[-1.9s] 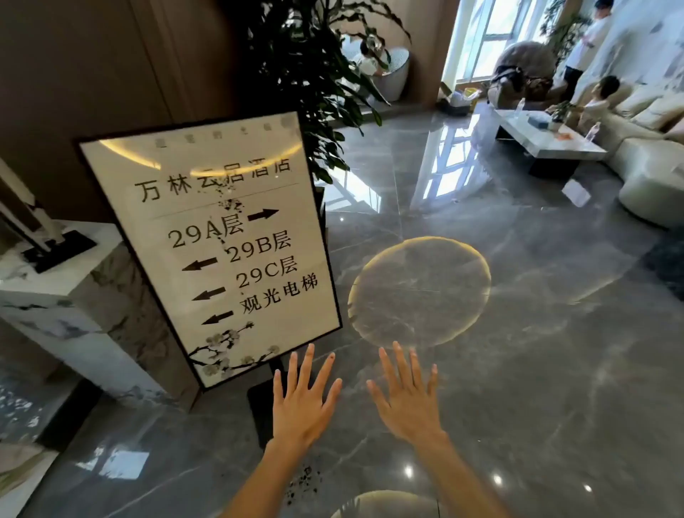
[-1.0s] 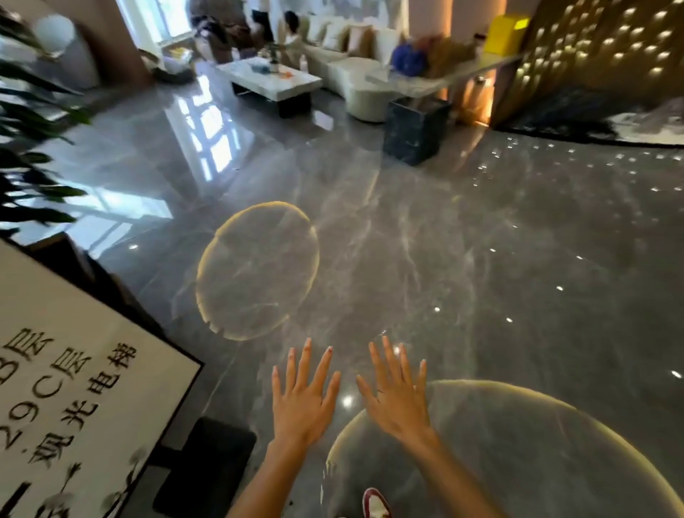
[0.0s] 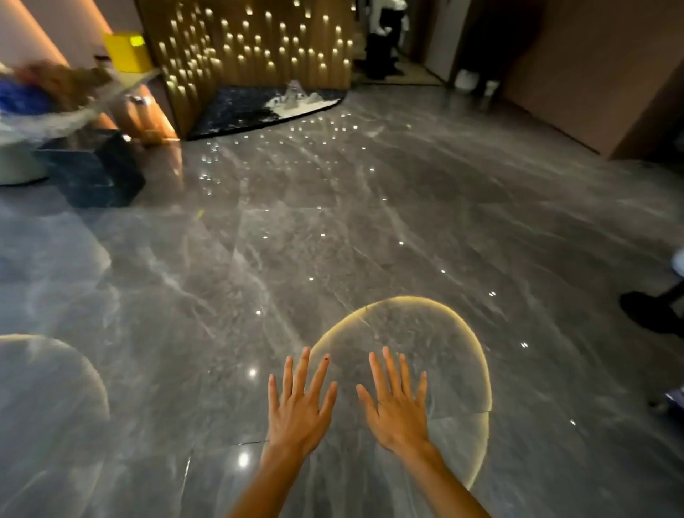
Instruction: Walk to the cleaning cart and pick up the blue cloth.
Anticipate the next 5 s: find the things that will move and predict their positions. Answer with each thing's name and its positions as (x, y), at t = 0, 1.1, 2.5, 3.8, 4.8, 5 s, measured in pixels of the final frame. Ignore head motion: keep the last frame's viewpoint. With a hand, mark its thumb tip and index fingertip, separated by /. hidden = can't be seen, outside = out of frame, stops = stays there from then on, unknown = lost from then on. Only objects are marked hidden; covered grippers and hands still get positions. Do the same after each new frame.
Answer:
left hand: (333, 388)/(320, 355) outside outside outside outside outside
right hand: (362, 387)/(378, 351) outside outside outside outside outside

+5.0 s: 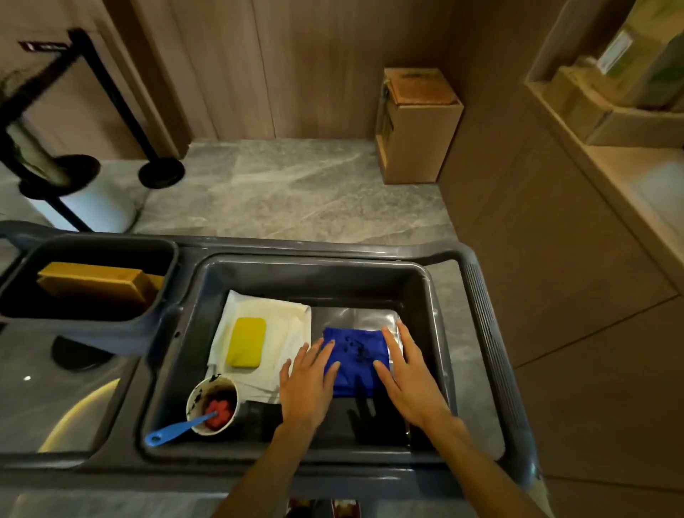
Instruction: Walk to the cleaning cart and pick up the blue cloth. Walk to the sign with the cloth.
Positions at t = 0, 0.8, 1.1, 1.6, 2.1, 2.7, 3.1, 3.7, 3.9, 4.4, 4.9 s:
blue cloth: (356, 361) (354, 363) (353, 363) (353, 357) (358, 340) (374, 269) (376, 196) (325, 167) (276, 174) (105, 254) outside
left hand: (337, 362)/(329, 341) (337, 360)/(331, 342) (335, 359)/(328, 347) (331, 347)/(330, 342) (331, 333)/(330, 324) (337, 252)/(339, 250) (326, 173)/(329, 168) (260, 141)/(260, 136) (202, 155)/(203, 152) outside outside
right hand: (375, 362)/(387, 324) (377, 366)/(380, 350) (380, 366)/(379, 357) (386, 358)/(381, 352) (390, 343)/(387, 328) (426, 266)/(415, 259) (437, 177)/(424, 169) (389, 137)/(384, 134) (340, 139)/(334, 138) (164, 206)/(157, 205) outside

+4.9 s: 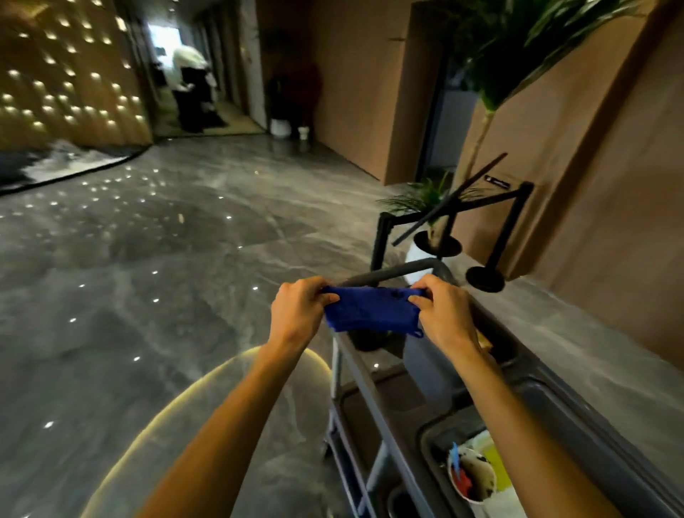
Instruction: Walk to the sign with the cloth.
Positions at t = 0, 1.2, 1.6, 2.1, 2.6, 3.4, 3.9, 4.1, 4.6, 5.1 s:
blue cloth: (372, 310) outside outside hidden hidden hidden hidden hidden hidden hidden
left hand: (332, 296)/(336, 292) outside outside unknown
right hand: (414, 298)/(414, 297) outside outside unknown

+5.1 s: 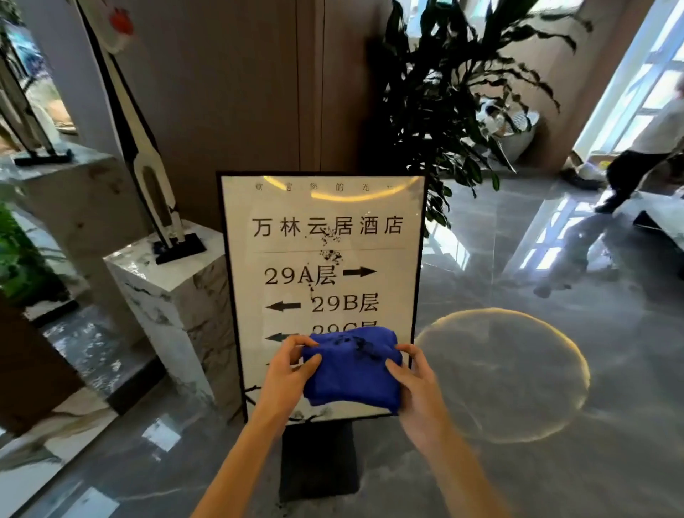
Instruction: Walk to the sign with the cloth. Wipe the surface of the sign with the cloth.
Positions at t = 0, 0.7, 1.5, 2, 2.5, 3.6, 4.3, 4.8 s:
blue cloth: (353, 368) (381, 343) (388, 256) (349, 242) (300, 283) (279, 241) (353, 230) (278, 300)
left hand: (317, 355)/(317, 349) (347, 326)/(355, 310) (244, 268)/(227, 248) (239, 273)/(229, 252) (240, 273)/(229, 250) (241, 274)/(230, 250) (238, 292)/(228, 273) (240, 295)/(230, 274)
right hand: (382, 362)/(389, 350) (406, 324)/(378, 328) (375, 254)/(394, 251) (334, 244)/(364, 218) (291, 307)/(285, 271) (266, 264)/(265, 226) (345, 227)/(364, 204) (274, 321)/(256, 288)

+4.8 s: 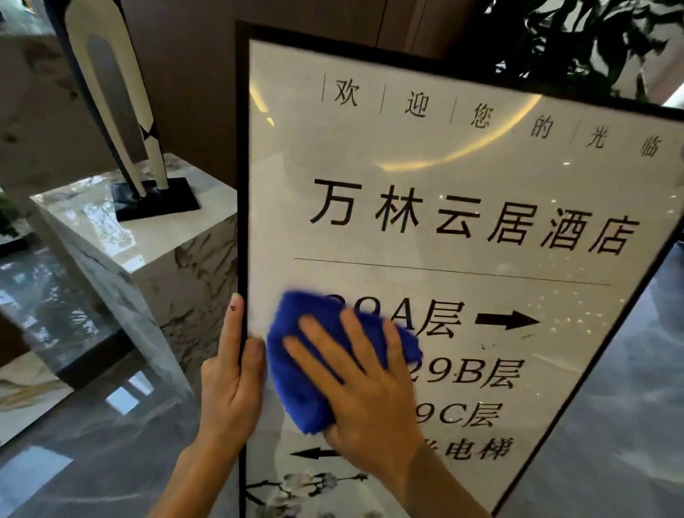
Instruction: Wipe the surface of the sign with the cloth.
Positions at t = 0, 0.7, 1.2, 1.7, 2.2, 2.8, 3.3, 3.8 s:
blue cloth: (331, 352) (544, 348) (310, 406) (547, 389) (304, 467) (527, 431) (409, 441) (360, 502)
left hand: (258, 337)/(243, 297) (256, 360)/(237, 313) (253, 362)/(240, 321) (258, 405)/(241, 362) (250, 396)/(239, 365) (255, 424)/(237, 384) (249, 427)/(232, 395) (250, 432)/(231, 399)
right hand: (315, 387)/(294, 328) (519, 348)/(578, 316) (272, 443)/(290, 382) (532, 387)/(577, 358) (269, 503)/(283, 439) (514, 430)/(555, 404) (380, 448)/(408, 412) (344, 514)/(347, 489)

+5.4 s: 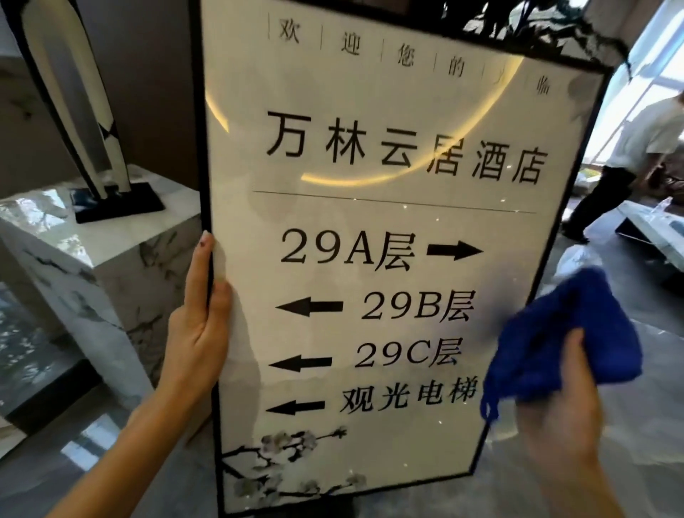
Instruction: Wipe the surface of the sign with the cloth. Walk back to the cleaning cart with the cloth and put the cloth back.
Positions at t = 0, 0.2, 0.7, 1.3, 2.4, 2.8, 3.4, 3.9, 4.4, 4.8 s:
blue cloth: (563, 340) (498, 282) (277, 331) (503, 218) (382, 115) (283, 359) (301, 446) outside outside (484, 477)
left hand: (226, 288)/(203, 239) (224, 285)/(207, 238) (219, 287)/(206, 242) (230, 288)/(216, 244) (223, 290)/(202, 249) (217, 289)/(196, 245) unknown
right hand: (575, 332)/(545, 315) (476, 280)/(514, 248) (229, 379)/(243, 303) (485, 202)/(542, 171) (335, 153)/(373, 65) (269, 405)/(248, 341) unknown

